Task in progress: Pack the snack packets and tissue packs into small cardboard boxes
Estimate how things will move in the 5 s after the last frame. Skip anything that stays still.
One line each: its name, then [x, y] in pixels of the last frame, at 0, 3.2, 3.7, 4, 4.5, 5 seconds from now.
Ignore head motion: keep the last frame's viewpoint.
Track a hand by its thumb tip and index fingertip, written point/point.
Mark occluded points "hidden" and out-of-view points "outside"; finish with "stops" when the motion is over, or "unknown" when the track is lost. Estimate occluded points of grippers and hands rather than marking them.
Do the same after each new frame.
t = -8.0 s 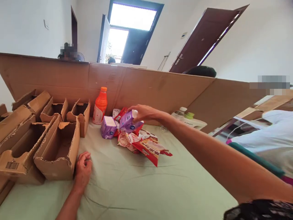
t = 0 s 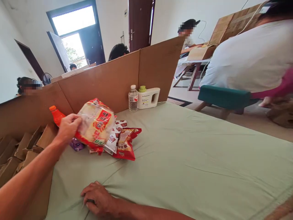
clear rice cracker packet with red trim: [96, 124] hidden [119, 131] stops
orange and beige snack packet: hidden hidden outside [6, 172] [87, 126] [94, 141]

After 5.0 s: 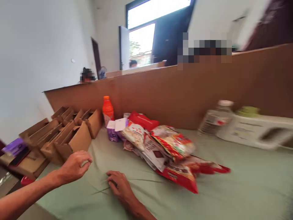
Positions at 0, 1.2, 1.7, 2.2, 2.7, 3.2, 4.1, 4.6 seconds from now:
orange and beige snack packet: [134, 134] [134, 134] [134, 134] [134, 134] [135, 133] [154, 129] [101, 206] [94, 218]
small open cardboard box: [73, 142] [73, 142] [111, 173] [128, 175] [127, 171] [127, 173] [119, 164] [119, 164]
left hand: [88, 160]/[91, 162] [61, 209]/[54, 175] [94, 194]/[88, 173] [104, 191]/[100, 174] [103, 188]/[98, 170] [104, 187]/[98, 170] outside/[79, 185] [65, 214]/[70, 190]
right hand: [110, 183]/[106, 183] [131, 191]/[132, 178] [138, 200]/[136, 184] [163, 204]/[155, 196] [134, 144]/[136, 133] [153, 131]/[153, 134] [118, 211]/[112, 211] outside/[127, 193]

